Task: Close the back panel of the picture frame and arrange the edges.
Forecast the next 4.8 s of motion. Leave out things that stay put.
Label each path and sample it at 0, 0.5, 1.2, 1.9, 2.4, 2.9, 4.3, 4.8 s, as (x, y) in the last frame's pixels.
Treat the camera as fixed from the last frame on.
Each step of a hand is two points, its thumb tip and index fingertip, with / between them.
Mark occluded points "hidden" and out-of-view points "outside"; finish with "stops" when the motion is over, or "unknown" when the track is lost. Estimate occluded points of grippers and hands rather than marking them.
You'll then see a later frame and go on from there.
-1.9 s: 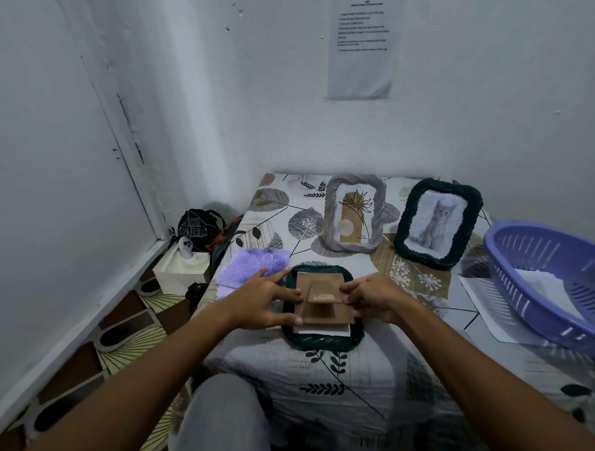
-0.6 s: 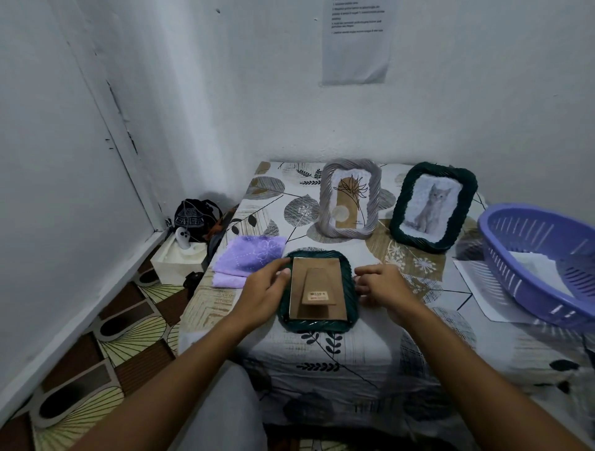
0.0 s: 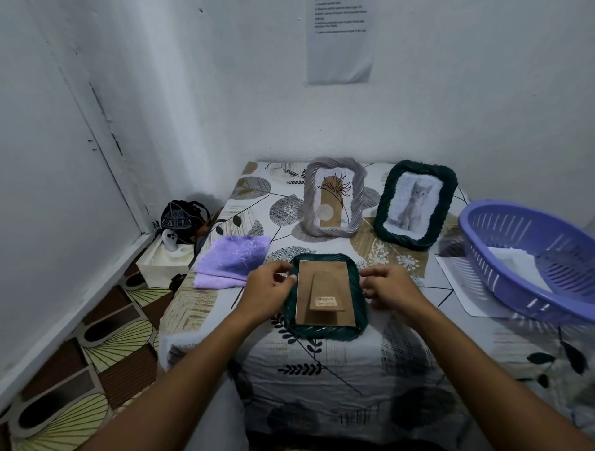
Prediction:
left hand: (294, 274)/(295, 265) (305, 282)/(302, 256) (307, 301)/(305, 271) (300, 270)/(300, 261) (292, 260)/(299, 256) (295, 262)/(301, 257) stops
right hand: (364, 285)/(359, 275) (341, 285)/(341, 257) (344, 302)/(341, 261) (342, 291)/(345, 251) (350, 261)/(343, 255) stops

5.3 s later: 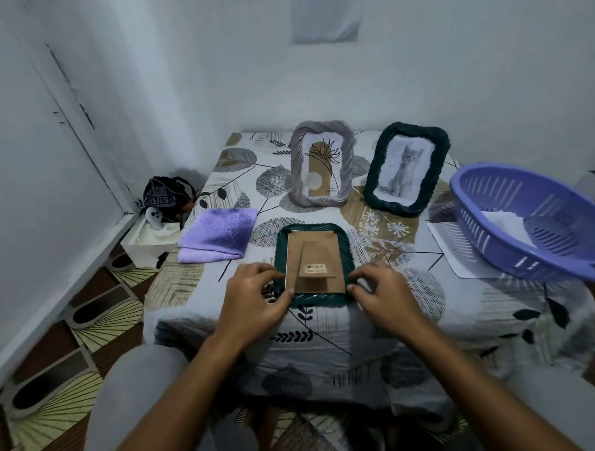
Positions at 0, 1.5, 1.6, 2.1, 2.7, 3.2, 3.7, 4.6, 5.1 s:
left hand: (291, 289)/(284, 279) (302, 304)/(286, 283) (301, 304)/(287, 283) (299, 303)/(288, 284) (299, 302)/(287, 283) (325, 323)/(317, 287) (338, 327)/(331, 286) (343, 342)/(333, 284) (343, 344)/(333, 283)
right hand: (348, 284)/(347, 278) (339, 300)/(345, 282) (339, 301)/(345, 282) (340, 300)/(344, 282) (341, 300)/(348, 279) (340, 302)/(348, 287) (341, 301)/(348, 287) (345, 308)/(345, 282) (347, 319)/(343, 284)

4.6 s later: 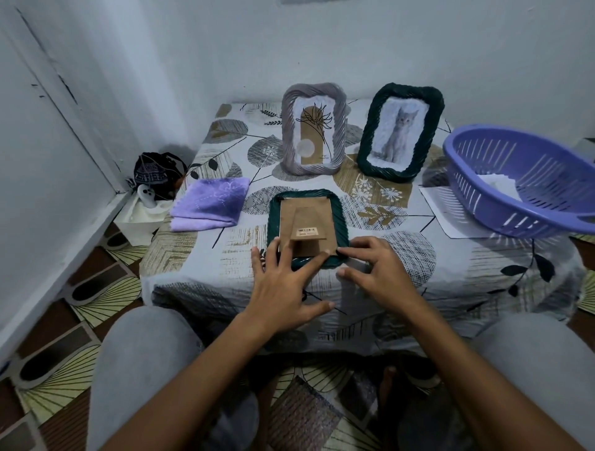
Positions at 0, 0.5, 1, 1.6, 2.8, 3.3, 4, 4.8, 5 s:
left hand: (335, 299)/(325, 246) (335, 301)/(326, 245) (334, 302)/(325, 246) (299, 271)/(286, 240) (291, 265)/(276, 246) (294, 268)/(279, 250) (291, 267)/(279, 253) (292, 266)/(280, 253) (289, 259)/(274, 225)
right hand: (337, 269)/(337, 245) (339, 279)/(335, 246) (338, 279)/(335, 245) (335, 266)/(340, 241) (331, 261)/(337, 237) (331, 261)/(337, 238) (331, 261)/(338, 237) (331, 261)/(337, 238) (339, 246)/(339, 236)

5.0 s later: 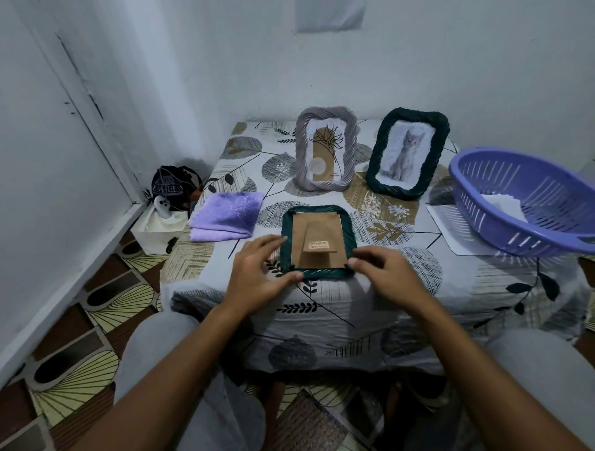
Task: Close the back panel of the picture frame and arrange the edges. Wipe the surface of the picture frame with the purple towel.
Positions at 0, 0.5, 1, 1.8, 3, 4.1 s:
green picture frame with rose picture: (318, 242) (319, 242) (340, 193) (349, 178) (338, 234) (335, 237)
brown cardboard back panel with stand: (318, 240) (318, 238) (336, 195) hidden hidden hidden
left hand: (301, 270)/(288, 238) (294, 208)/(292, 216) (315, 174)/(315, 179) (320, 156)/(332, 158) (299, 198)/(307, 227) (313, 212)/(301, 219)
right hand: (349, 259)/(348, 250) (357, 227)/(355, 230) (356, 187)/(358, 174) (333, 162)/(345, 148) (368, 221)/(367, 224) (357, 215)/(357, 217)

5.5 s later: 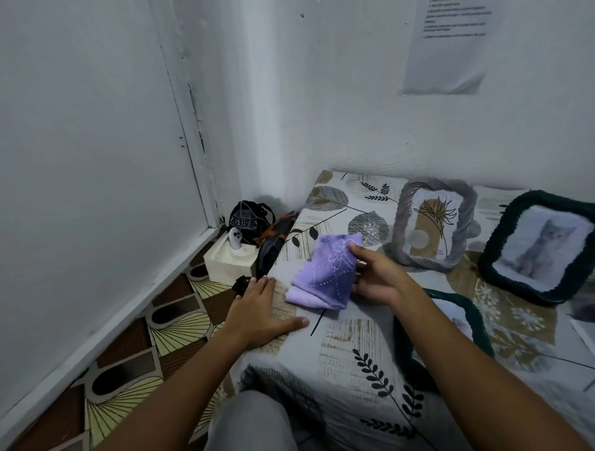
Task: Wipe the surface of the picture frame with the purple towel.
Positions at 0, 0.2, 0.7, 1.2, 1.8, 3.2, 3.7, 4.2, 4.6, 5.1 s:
purple towel: (325, 272) (373, 275) (552, 273) (445, 306) (456, 311) (459, 322) (466, 330) (482, 325) stops
left hand: (307, 320)/(273, 275) (307, 319)/(274, 273) (419, 356)/(392, 288) (425, 375)/(416, 304) (427, 377)/(417, 306) (427, 380)/(407, 307) stops
right hand: (341, 247)/(335, 257) (394, 248)/(378, 248) (546, 244)/(539, 250) (423, 314)/(429, 302) (429, 335)/(416, 303) (441, 318)/(439, 297) (449, 356)/(425, 304) (429, 321)/(433, 300) (448, 338)/(427, 305) (442, 337)/(428, 294)

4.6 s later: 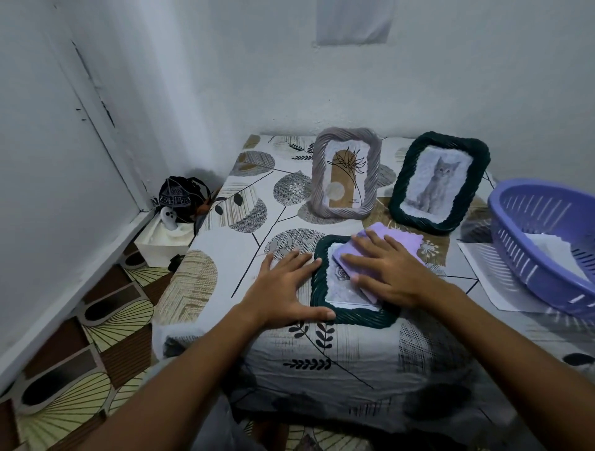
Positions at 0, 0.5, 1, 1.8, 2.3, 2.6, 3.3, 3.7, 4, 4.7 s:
purple towel: (379, 258) (380, 256) (383, 257) (380, 254) (392, 261) (382, 255) (375, 257) (396, 266) (376, 258) (376, 260)
right hand: (351, 275)/(339, 250) (347, 274)/(342, 240) (336, 276)/(329, 245) (327, 265)/(329, 238) (347, 276)/(353, 241) (327, 266)/(335, 233) (329, 277)/(327, 243) (356, 283)/(355, 246) (324, 271)/(328, 241) (322, 272)/(328, 241)

